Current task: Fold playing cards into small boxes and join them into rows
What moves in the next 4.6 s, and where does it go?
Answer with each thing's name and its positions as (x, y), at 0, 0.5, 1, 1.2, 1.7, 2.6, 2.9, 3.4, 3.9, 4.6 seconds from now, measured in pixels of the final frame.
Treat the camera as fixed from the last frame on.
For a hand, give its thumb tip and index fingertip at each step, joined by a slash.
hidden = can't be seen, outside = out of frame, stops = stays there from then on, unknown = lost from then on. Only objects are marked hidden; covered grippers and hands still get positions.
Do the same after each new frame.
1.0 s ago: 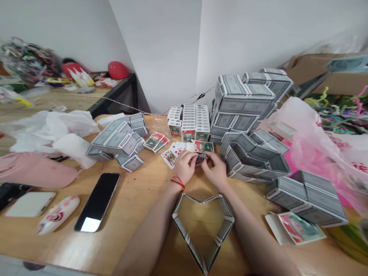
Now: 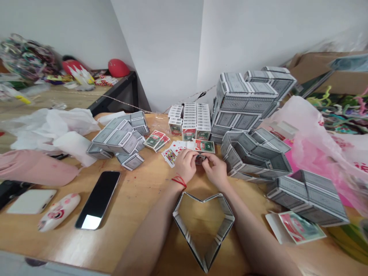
left hand: (195, 156)/(198, 156) (196, 156)/(198, 152) (195, 155)/(198, 153) (196, 157)/(200, 153) (197, 159)/(199, 148) (194, 155)/(196, 149) (198, 156)/(199, 157) (196, 158)/(200, 156) (190, 160)/(199, 152) (195, 159)/(198, 157)

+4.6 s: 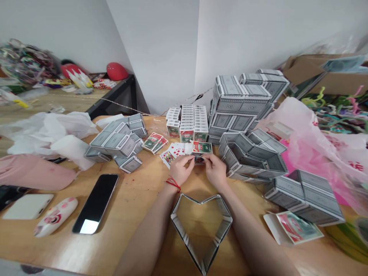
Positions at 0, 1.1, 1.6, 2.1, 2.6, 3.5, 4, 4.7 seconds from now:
left hand: (193, 161)/(195, 158) (190, 162)/(194, 157) (189, 160)/(193, 156) (190, 160)/(191, 153) (187, 158)/(190, 152) (190, 156)/(191, 154) (192, 158)/(196, 154) (177, 151)/(176, 148)

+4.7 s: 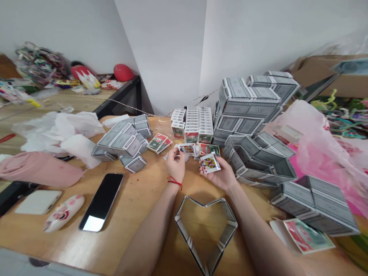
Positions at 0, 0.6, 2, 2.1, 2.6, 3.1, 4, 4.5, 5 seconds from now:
left hand: (182, 152)/(181, 149) (203, 167)/(199, 167) (201, 173)/(198, 173) (200, 173)/(198, 174) (201, 173)/(198, 174) (201, 173)/(198, 174) (202, 171)/(201, 175) (197, 158)/(199, 164) (200, 159)/(202, 161)
right hand: (214, 156)/(202, 157) (211, 156)/(203, 154) (205, 160)/(202, 157) (205, 160)/(202, 156) (204, 160)/(201, 156) (204, 161)/(201, 158) (204, 160)/(203, 155) (206, 159)/(211, 148) (200, 167)/(206, 148)

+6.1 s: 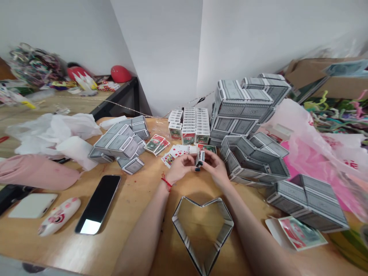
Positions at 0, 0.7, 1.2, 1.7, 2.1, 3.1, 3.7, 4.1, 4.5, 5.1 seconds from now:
folded playing card piece: (200, 159) (201, 161) (202, 160) (202, 160) (201, 159) (201, 158) (197, 159) (195, 160) (197, 162) (185, 154)
left hand: (199, 170)/(194, 165) (198, 171)/(197, 169) (199, 168)/(201, 154) (197, 168)/(201, 154) (196, 168)/(202, 155) (194, 165)/(202, 153) (193, 159)/(193, 152) (195, 159)/(196, 159) (194, 159)/(194, 164) (179, 153)/(182, 159)
right hand: (201, 163)/(203, 150) (204, 163)/(201, 153) (206, 158)/(201, 155) (205, 159)/(200, 157) (205, 159)/(201, 157) (206, 158)/(203, 163) (197, 163)/(197, 161) (196, 164)/(196, 166) (201, 160)/(199, 170) (206, 162)/(208, 152)

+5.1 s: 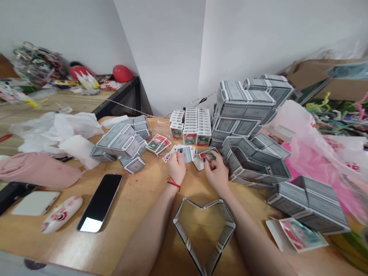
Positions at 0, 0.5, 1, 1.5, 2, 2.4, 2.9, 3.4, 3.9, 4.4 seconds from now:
folded playing card piece: (187, 154) (188, 152) (199, 156) (201, 152) stops
green and red card box: (208, 156) (209, 156) (254, 143) (279, 139) (276, 141) stops
face playing card: (168, 158) (168, 158) (168, 158) (168, 158) (173, 158) (178, 158) (183, 158) (184, 158) (184, 158) (179, 154)
left hand: (181, 153)/(184, 159) (187, 154)/(189, 154) (196, 161)/(195, 151) (188, 157)/(190, 151) (187, 160)/(183, 148) (188, 159)/(186, 147) (188, 157)/(177, 151) (186, 154)/(185, 158) (184, 153)/(185, 151) (179, 151)/(180, 150)
right hand: (207, 163)/(209, 153) (215, 161)/(214, 153) (272, 155)/(269, 143) (299, 148)/(298, 140) (201, 163)/(197, 162) (199, 165)/(193, 160) (198, 164)/(194, 160) (199, 162)/(199, 154) (201, 165)/(197, 160) (204, 162)/(204, 156)

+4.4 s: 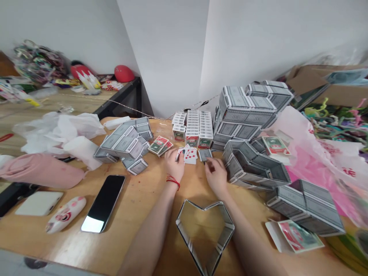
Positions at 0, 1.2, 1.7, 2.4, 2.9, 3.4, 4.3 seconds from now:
face playing card: (181, 156) (189, 160) (195, 162) (199, 160) stops
red diamonds playing card: (190, 156) (201, 160) (203, 159) (207, 157) stops
left hand: (182, 153)/(182, 152) (187, 156)/(185, 154) (192, 156)/(190, 152) (193, 158)/(193, 156) (193, 159)/(194, 155) (193, 159)/(194, 154) (192, 159)/(194, 160)
right hand: (206, 165)/(206, 158) (204, 162)/(204, 163) (200, 164)/(200, 164) (204, 161)/(204, 160) stops

